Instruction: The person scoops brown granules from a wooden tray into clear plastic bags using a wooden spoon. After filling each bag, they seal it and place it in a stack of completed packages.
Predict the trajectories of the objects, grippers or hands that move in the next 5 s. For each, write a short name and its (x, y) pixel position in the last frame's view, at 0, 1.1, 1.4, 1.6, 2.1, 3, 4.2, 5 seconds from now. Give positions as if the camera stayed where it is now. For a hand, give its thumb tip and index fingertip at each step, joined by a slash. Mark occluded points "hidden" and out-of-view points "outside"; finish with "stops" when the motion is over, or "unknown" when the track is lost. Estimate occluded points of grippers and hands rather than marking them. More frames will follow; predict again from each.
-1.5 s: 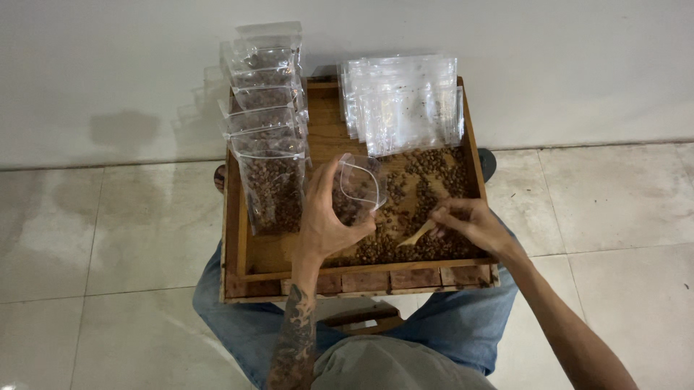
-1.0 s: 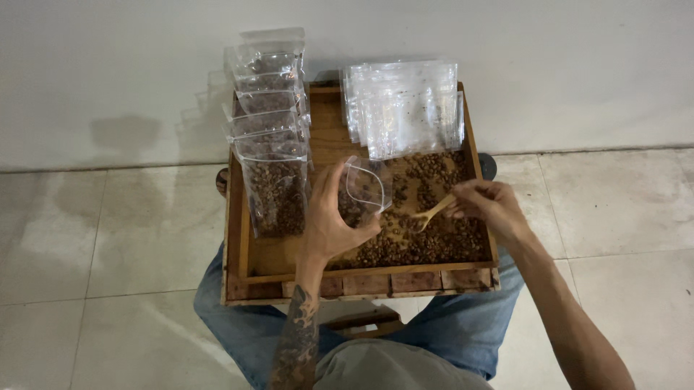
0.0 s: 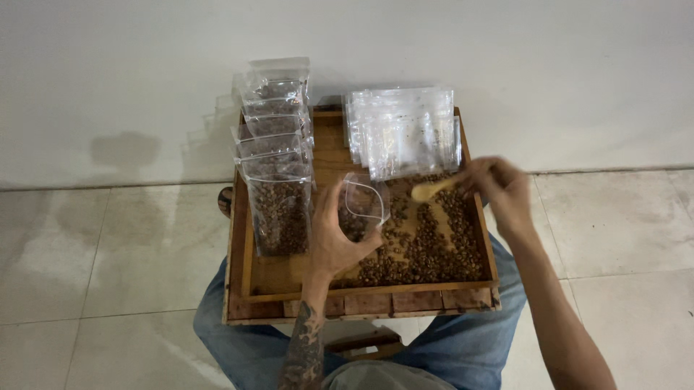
small wooden spoon: (441, 185) (418, 231) (410, 246) stops
clear zip bag of brown granules: (361, 210) (397, 200) (402, 197) (399, 191) (408, 191) (402, 206) (401, 186) (398, 200)
left hand: (378, 233)/(346, 174) (405, 220)/(383, 179) (403, 231)/(381, 182) (397, 227)/(383, 194) (398, 235)/(386, 207) (404, 223)/(383, 182) (389, 224)/(381, 196) (434, 211)/(365, 140)
right hand: (472, 165)/(464, 174) (387, 223)/(390, 220) (400, 227)/(401, 226) (396, 230)/(398, 222) (403, 218)/(408, 198) (408, 203)/(408, 187) (400, 229)/(403, 203) (384, 232)/(396, 224)

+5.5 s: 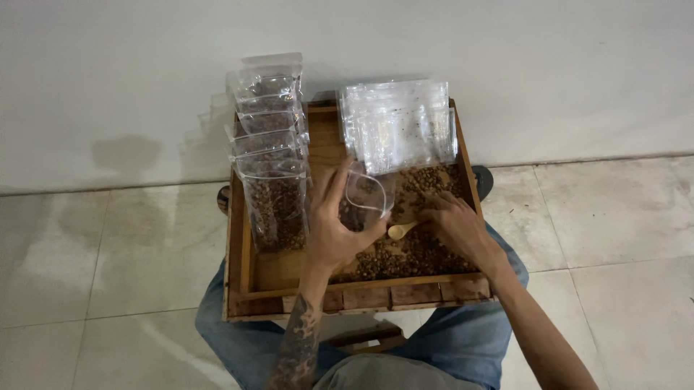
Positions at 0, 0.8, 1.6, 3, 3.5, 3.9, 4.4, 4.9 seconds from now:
small wooden spoon: (408, 227) (441, 214) (436, 236) (416, 249) (419, 240) (429, 188) (429, 177) (403, 248)
clear zip bag of brown granules: (365, 202) (362, 220) (367, 221) (356, 220) (359, 220) (367, 216) (355, 215) (354, 216)
left hand: (389, 218)/(351, 159) (381, 233)/(352, 178) (383, 240)/(359, 182) (373, 235)/(346, 180) (377, 237)/(350, 180) (383, 235)/(359, 177) (370, 232)/(343, 176) (369, 233)/(344, 176)
right hand: (436, 227)/(423, 218) (456, 212)/(452, 204) (444, 221)/(439, 227) (427, 234)/(422, 237) (428, 226)/(427, 236) (452, 169)/(452, 181) (447, 173)/(442, 171) (416, 237)/(410, 241)

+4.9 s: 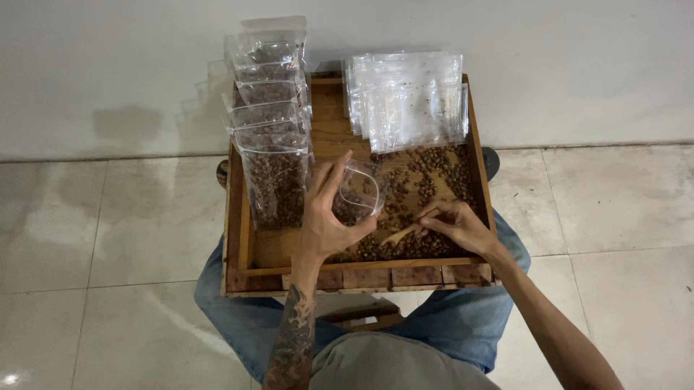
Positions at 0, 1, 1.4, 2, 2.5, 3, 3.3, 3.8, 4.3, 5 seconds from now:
small wooden spoon: (408, 231) (420, 162) (437, 145) (395, 156) (448, 156) (460, 161) (448, 184) (454, 200) (428, 239) (437, 168)
clear zip bag of brown granules: (358, 195) (366, 196) (356, 194) (348, 197) (353, 198) (357, 198) (355, 197) (355, 199) (360, 203) (375, 199)
left hand: (372, 214)/(348, 153) (380, 218)/(359, 153) (371, 213)/(347, 151) (369, 213)/(340, 153) (373, 213)/(346, 154) (375, 214)/(349, 155) (375, 216)/(348, 155) (371, 218)/(349, 157) (376, 220)/(353, 159) (386, 224)/(370, 159)
right hand: (420, 219)/(413, 223) (437, 149)/(437, 147) (450, 157)/(450, 145) (412, 172)/(400, 165) (468, 167)/(464, 157) (481, 175)/(477, 166) (476, 191)/(469, 183) (473, 200)/(470, 193) (441, 228)/(435, 230) (464, 158)/(460, 158)

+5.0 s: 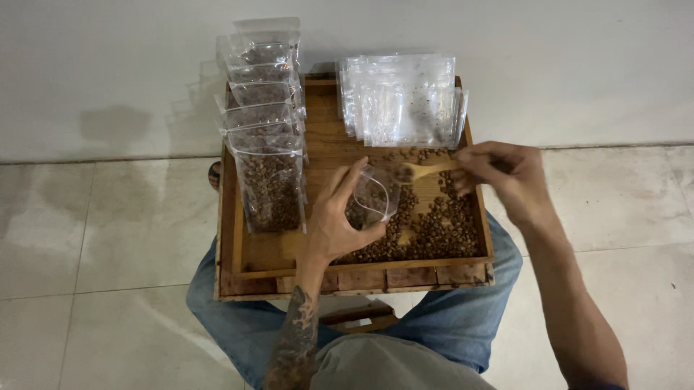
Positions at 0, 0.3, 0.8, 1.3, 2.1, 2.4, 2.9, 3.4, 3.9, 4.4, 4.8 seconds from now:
small wooden spoon: (432, 169) (408, 173) (414, 195) (407, 238) (410, 172) (423, 157) (401, 215) (401, 234) (437, 176) (417, 159) (431, 195)
clear zip bag of brown granules: (370, 199) (364, 200) (356, 198) (356, 199) (365, 198) (359, 198) stops
left hand: (382, 225)/(365, 160) (377, 222)/(358, 157) (372, 218)/(349, 157) (371, 217)/(351, 156) (383, 219)/(361, 155) (375, 219)/(352, 158) stops
right hand: (458, 159)/(454, 159) (434, 175)/(426, 167) (434, 191)/(430, 185) (420, 224)/(414, 227) (428, 169)/(426, 162) (451, 157)/(445, 149) (412, 213)/(404, 208) (412, 224)/(408, 228) (464, 164)/(455, 167) (450, 162)/(440, 151) (454, 198)/(450, 191)

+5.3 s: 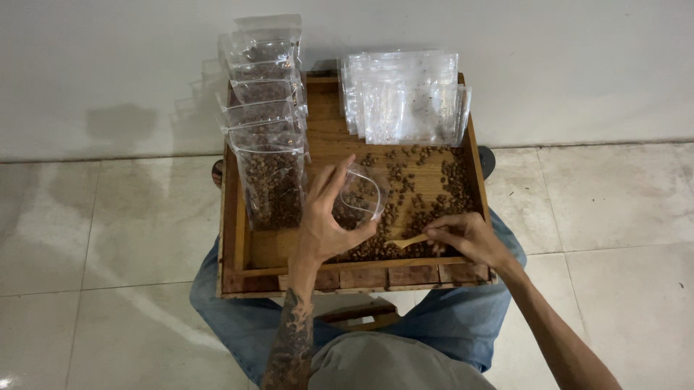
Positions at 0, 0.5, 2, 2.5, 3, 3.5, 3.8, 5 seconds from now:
small wooden spoon: (415, 239) (433, 206) (438, 237) (442, 212) (394, 184) (422, 190) (415, 230) (452, 178)
clear zip bag of brown granules: (358, 199) (359, 198) (365, 201) (371, 202) (372, 200) (359, 201) (367, 205) (369, 196)
left hand: (374, 219)/(354, 157) (374, 217)/(355, 156) (381, 221)/(361, 157) (382, 223)/(365, 160) (384, 221)/(368, 157) (375, 222)/(356, 159) (383, 225)/(364, 164) (388, 216)/(363, 157)
right hand: (429, 231)/(422, 233) (455, 196)/(449, 199) (453, 229)/(446, 228) (464, 201)/(457, 205) (417, 179)/(405, 169) (445, 196)/(441, 189) (431, 228)/(424, 220) (477, 168)/(469, 173)

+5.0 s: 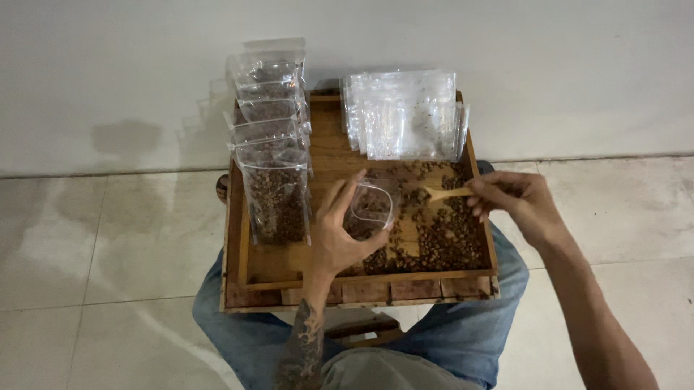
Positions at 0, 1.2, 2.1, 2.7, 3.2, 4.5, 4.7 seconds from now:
small wooden spoon: (450, 193) (450, 245) (427, 230) (414, 189) (446, 205) (433, 212) (446, 184)
clear zip bag of brown granules: (370, 210) (390, 217) (377, 210) (376, 210) (370, 212) stops
left hand: (388, 229)/(364, 172) (403, 239)/(387, 180) (395, 228)/(371, 173) (396, 225)/(373, 170) (387, 229)/(361, 174) stops
right hand: (474, 182)/(467, 187) (466, 233)/(462, 231) (447, 222)/(442, 225) (441, 184)/(436, 177) (471, 203)/(467, 205) (454, 209)/(451, 211) (478, 178)/(471, 182)

